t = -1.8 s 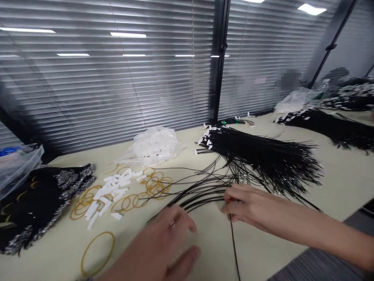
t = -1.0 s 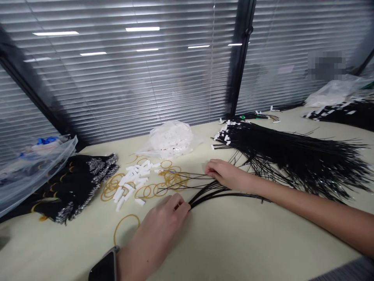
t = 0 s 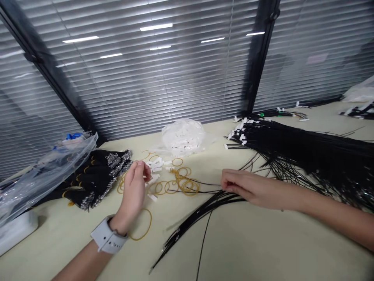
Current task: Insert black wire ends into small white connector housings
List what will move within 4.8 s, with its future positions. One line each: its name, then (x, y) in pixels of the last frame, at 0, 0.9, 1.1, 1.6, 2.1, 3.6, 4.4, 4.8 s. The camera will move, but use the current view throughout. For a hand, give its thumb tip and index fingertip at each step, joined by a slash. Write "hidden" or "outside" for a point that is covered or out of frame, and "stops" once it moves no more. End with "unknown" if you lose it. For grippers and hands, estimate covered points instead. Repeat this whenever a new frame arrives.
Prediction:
small bundle of black wires: (225, 197) (222, 199) (222, 199) (221, 200) (222, 199) (233, 193) (227, 193) (228, 194)
clump of yellow rubber bands: (186, 182) (186, 182) (186, 182) (185, 179) (176, 180) (199, 168) stops
left hand: (149, 163)/(159, 171) (174, 155)/(174, 154) (176, 152)/(178, 145) (186, 190)/(192, 178) (174, 174)/(176, 181) (154, 182)/(155, 183) (152, 182)/(154, 183) (167, 190)/(171, 194)
right hand: (228, 186)/(228, 192) (215, 198)/(222, 202) (215, 199)/(222, 202) (215, 198)/(222, 202) (215, 199)/(223, 202) (196, 211)/(194, 212) (197, 202)/(194, 211) (195, 205)/(196, 213)

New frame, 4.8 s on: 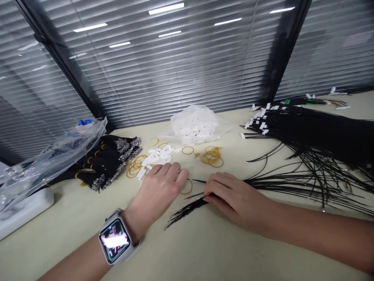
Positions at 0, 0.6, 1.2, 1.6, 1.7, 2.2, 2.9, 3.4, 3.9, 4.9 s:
small bundle of black wires: (247, 184) (264, 180) stops
small white connector housing: hidden (191, 183) (191, 181) (191, 181) (190, 181) (194, 192) (192, 184) (200, 192) (202, 193) (203, 198)
black wire with metal tip: hidden (210, 186) (212, 179) (213, 180) (212, 180) (210, 189) (209, 183) (210, 190) (213, 191) (211, 195)
left hand: (176, 177)/(180, 180) (195, 187)/(195, 186) (195, 184)/(195, 176) (196, 184)/(196, 178) (196, 185)/(196, 179) (194, 193)/(204, 194) (198, 185)/(196, 178) (198, 194)/(205, 191) (200, 196)/(208, 195) (201, 199)/(209, 203)
right hand: (209, 193)/(209, 202) (216, 186)/(211, 191) (219, 181)/(220, 188) (218, 182)/(219, 187) (218, 182)/(219, 188) (213, 188)/(213, 195) (215, 185)/(211, 188) (217, 187)/(209, 191) (216, 188)/(212, 197) (213, 194)/(214, 202)

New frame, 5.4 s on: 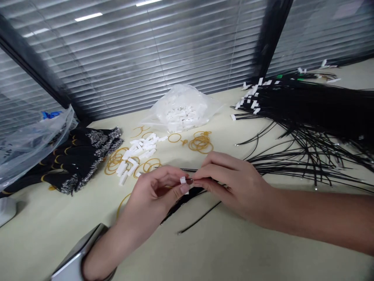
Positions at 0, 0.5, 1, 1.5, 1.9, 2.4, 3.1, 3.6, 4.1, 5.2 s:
small white connector housing: (184, 184) (188, 188) (189, 199) (190, 200) (179, 183) (180, 183) (181, 185) (182, 185) (184, 194) (174, 178)
black wire with metal tip: (195, 180) (198, 183) (200, 188) (200, 189) (202, 172) (201, 172) hidden hidden hidden hidden
black wire with metal tip: (204, 215) (204, 215) (204, 215) (204, 215) (196, 219) (200, 216) (198, 179) (197, 180) (196, 186) hidden
left hand: (189, 186)/(191, 182) (193, 189)/(195, 186) (197, 203)/(199, 196) (196, 204)/(197, 200) (185, 185)/(185, 179) (184, 183)/(183, 178) (186, 184)/(187, 180) (186, 184)/(188, 178) (189, 192)/(191, 187) (181, 177)/(179, 173)
right hand: (197, 180)/(195, 183) (197, 182)/(197, 188) (200, 192)/(196, 199) (199, 196)/(197, 203) (199, 215)/(205, 218) (196, 215)/(203, 215) (205, 178)/(203, 182) (202, 178)/(203, 183) (204, 183)/(203, 188) (205, 184)/(198, 192)

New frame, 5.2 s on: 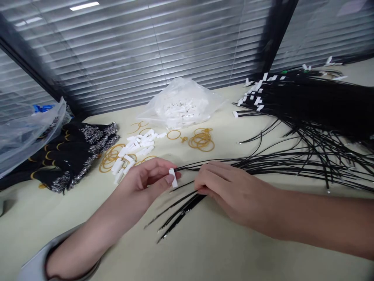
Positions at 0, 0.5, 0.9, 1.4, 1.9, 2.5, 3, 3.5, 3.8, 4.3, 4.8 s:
small white connector housing: (173, 178) (165, 172) (175, 180) (174, 181) (173, 182) (174, 183) (177, 185) (178, 179) (174, 175) stops
black wire with metal tip: (194, 182) (202, 168) (199, 180) (199, 180) (198, 182) (197, 183) (197, 184) (196, 180) (197, 175) (195, 175) (193, 176)
left hand: (181, 176)/(179, 172) (171, 172)/(172, 168) (181, 180)/(179, 174) (181, 182)/(178, 176) (178, 179)/(175, 175) (179, 182)/(175, 178) (182, 185)/(181, 181) (183, 179)/(181, 174) (178, 175)/(177, 172) (181, 174)/(179, 172) (180, 173)/(178, 170)
right hand: (207, 185)/(198, 192) (205, 167)/(207, 175) (203, 176)/(203, 185) (206, 177)/(207, 187) (210, 179)/(207, 190) (205, 181)/(206, 190) (201, 180)/(205, 188) (205, 177)/(203, 184) (218, 183)/(224, 192) (222, 181)/(220, 191) (209, 189)/(212, 197)

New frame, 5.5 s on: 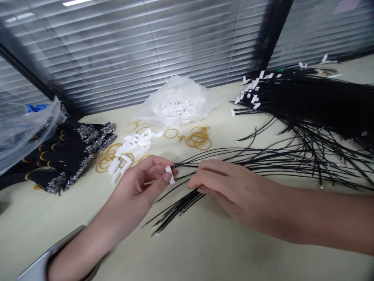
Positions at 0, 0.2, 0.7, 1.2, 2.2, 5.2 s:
small white connector housing: (170, 175) (170, 175) (171, 176) (171, 176) (171, 177) (174, 184)
left hand: (176, 173)/(174, 169) (175, 174)/(174, 170) (176, 175)/(174, 170) (176, 174)/(174, 170) (179, 176)/(177, 170) (178, 180)/(178, 176)
right hand: (210, 188)/(192, 194) (208, 193)/(189, 196) (205, 189)/(190, 196) (206, 185)/(204, 193) (212, 190)/(190, 191) unknown

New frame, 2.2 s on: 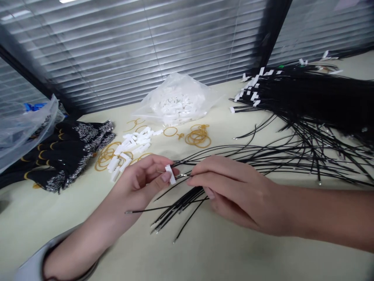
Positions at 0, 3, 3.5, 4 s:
small white connector housing: (170, 174) (174, 181) stops

